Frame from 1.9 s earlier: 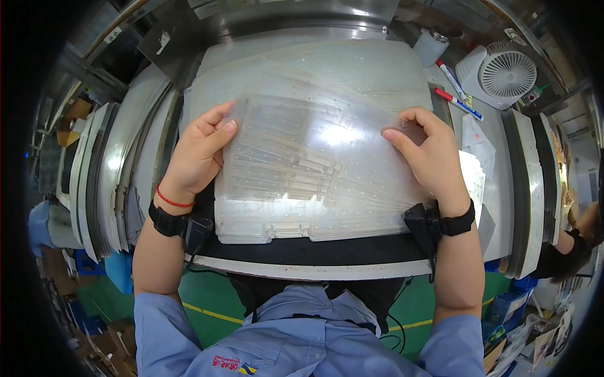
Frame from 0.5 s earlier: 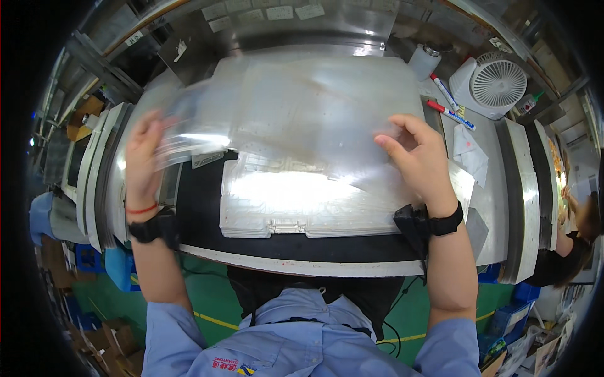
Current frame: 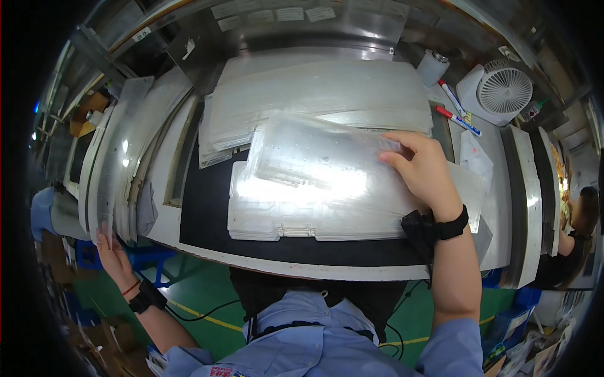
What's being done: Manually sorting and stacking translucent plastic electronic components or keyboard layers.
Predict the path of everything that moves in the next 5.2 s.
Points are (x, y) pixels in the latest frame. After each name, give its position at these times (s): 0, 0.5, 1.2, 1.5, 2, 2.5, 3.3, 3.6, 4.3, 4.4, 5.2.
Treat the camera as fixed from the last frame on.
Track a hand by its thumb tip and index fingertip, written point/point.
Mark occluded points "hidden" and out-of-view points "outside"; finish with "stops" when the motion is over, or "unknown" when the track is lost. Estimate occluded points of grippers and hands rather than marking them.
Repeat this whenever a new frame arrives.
translucent plastic sheet: (117, 151) (131, 148) (141, 142) (141, 142) (141, 142) hidden hidden hidden hidden hidden hidden
translucent plastic sheet: hidden hidden hidden hidden (325, 156) (133, 106) (140, 141) stops
bunch of translucent plastic sheets: (335, 162) (334, 161) (331, 164) (329, 161) (335, 162) (324, 144) (333, 161) (330, 160) stops
left hand: (99, 234)/(99, 225) (104, 231)/(105, 227) (93, 216)/(89, 213) (169, 159)/(184, 142) (241, 147)/(253, 148) (97, 204)/(102, 201) (164, 142)/(186, 126) (259, 122)/(272, 110) (265, 122)/(281, 117) (263, 123)/(278, 117) (262, 129)/(273, 113)

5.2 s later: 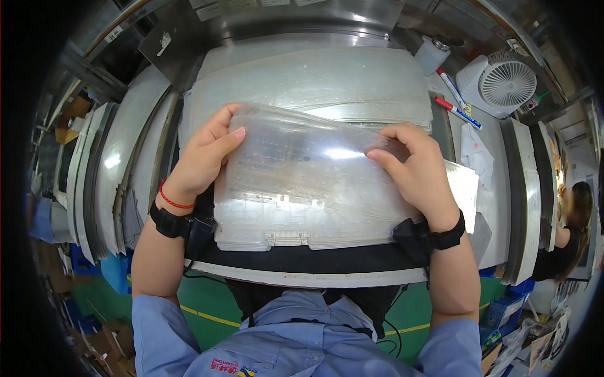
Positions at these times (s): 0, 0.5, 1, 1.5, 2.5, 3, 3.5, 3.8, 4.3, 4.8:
bunch of translucent plastic sheets: (319, 158) (305, 127) (294, 84) (312, 84) stops
bunch of translucent plastic sheets: hidden hidden (314, 199) (317, 173) (316, 167) (318, 161) (317, 157) stops
left hand: (244, 129)/(256, 109) (215, 106)/(224, 110) (184, 91)/(198, 85) (231, 124)/(262, 117) (241, 125)/(256, 109) (230, 127)/(246, 102) (228, 124)/(247, 105) (233, 126)/(250, 105) (234, 123)/(251, 109) (233, 122)/(247, 106)
right hand: (372, 154)/(382, 135) (392, 141)/(402, 111) (357, 191)/(364, 161) (371, 173)/(387, 151) (374, 163)/(383, 139) (377, 158)/(389, 140) (377, 155)/(389, 137) (373, 158)/(382, 130) (370, 161)/(387, 138) (371, 159)/(386, 133)

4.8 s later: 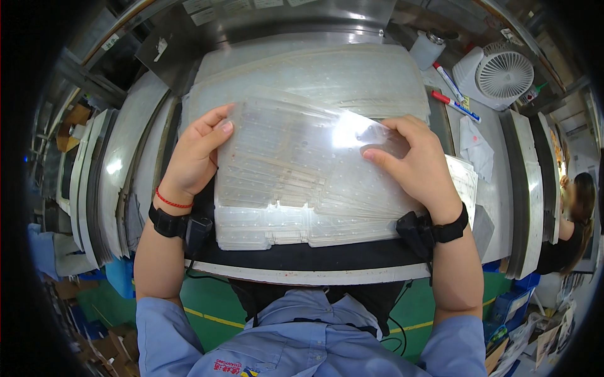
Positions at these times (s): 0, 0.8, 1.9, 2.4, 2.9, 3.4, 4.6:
translucent plastic sheet: hidden hidden (316, 132) (215, 131) (115, 158) (122, 151) (122, 151)
bunch of translucent plastic sheets: (316, 153) (315, 152) (323, 166) (320, 152) (317, 159) (318, 164) (315, 164)
left hand: (230, 123)/(244, 107) (229, 125)/(244, 106) (228, 127)/(234, 104) (117, 161)/(122, 153) (99, 250)/(101, 243) (84, 228)/(79, 223) (231, 134)/(251, 125)

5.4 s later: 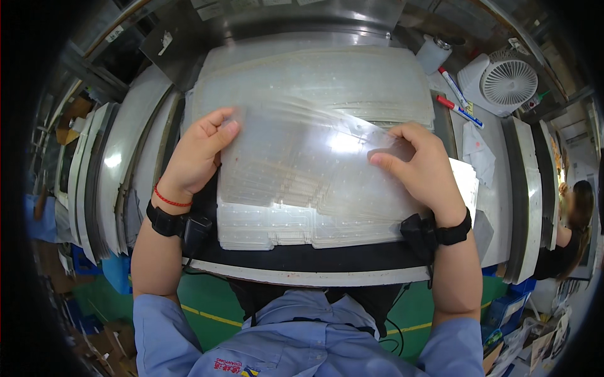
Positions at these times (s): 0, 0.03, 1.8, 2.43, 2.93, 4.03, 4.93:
bunch of translucent plastic sheets: (319, 158) (319, 159) (322, 145) (326, 142) (321, 147) (289, 84) (292, 80)
left hand: (236, 125)/(250, 112) (235, 124)/(250, 112) (224, 119)/(235, 105) (231, 123)/(243, 112) (227, 118)/(244, 108) (189, 90)/(204, 82) (186, 90)/(200, 85)
right hand: (374, 160)/(392, 140) (374, 160)/(392, 140) (387, 149)/(403, 135) (386, 146)/(400, 136) (381, 150)/(396, 136) (361, 195)/(370, 162) (360, 196)/(371, 163)

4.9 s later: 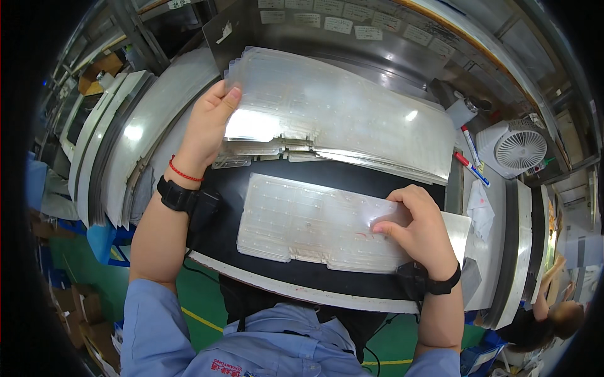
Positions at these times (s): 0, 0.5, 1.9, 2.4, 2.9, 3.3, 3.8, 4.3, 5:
bunch of translucent plastic sheets: (340, 110) (353, 108) (355, 136) stops
left hand: (239, 89)/(251, 87) (231, 89)/(243, 88) (256, 117)/(274, 104) (251, 112)/(262, 87) (248, 105)/(269, 107) (251, 105)/(271, 109) (258, 108)/(275, 108) (257, 106)/(276, 115) (258, 108)/(274, 118)
right hand: (376, 230)/(392, 203) (382, 220)/(397, 185) (437, 190)/(433, 173) (436, 191)/(433, 173) (432, 192)/(428, 176) (436, 189)/(424, 179) (440, 186)/(427, 181) (437, 191)/(426, 180) (437, 190)/(426, 179)

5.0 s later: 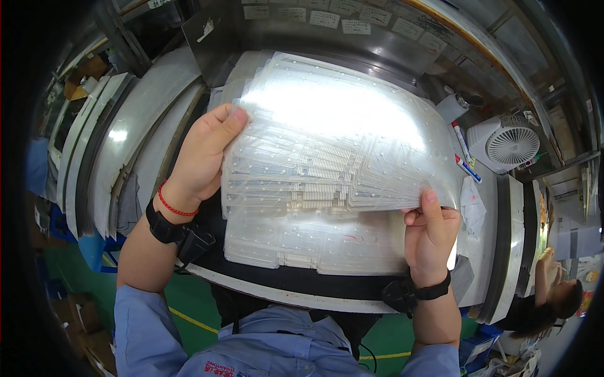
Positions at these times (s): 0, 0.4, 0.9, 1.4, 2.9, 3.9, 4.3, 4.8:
bunch of translucent plastic sheets: (342, 135) (351, 131) (331, 119) (333, 124) (348, 119) stops
bunch of translucent plastic sheets: (326, 236) (326, 236) (326, 236) (326, 236) (341, 212) (345, 206) (346, 202) (351, 200)
left hand: (239, 110)/(257, 119) (247, 111)/(258, 102) (215, 97)/(222, 78) (220, 104)/(218, 77) (273, 152)/(293, 134) (265, 143)/(279, 131) (267, 142)/(280, 131) (256, 142)/(267, 121)
right hand: (429, 191)/(417, 180) (428, 191)/(436, 170) (433, 176)/(439, 156) (368, 225)/(377, 197) (386, 207)/(399, 188) (381, 208)/(395, 181) (383, 205)/(397, 182) (385, 203)/(401, 179)

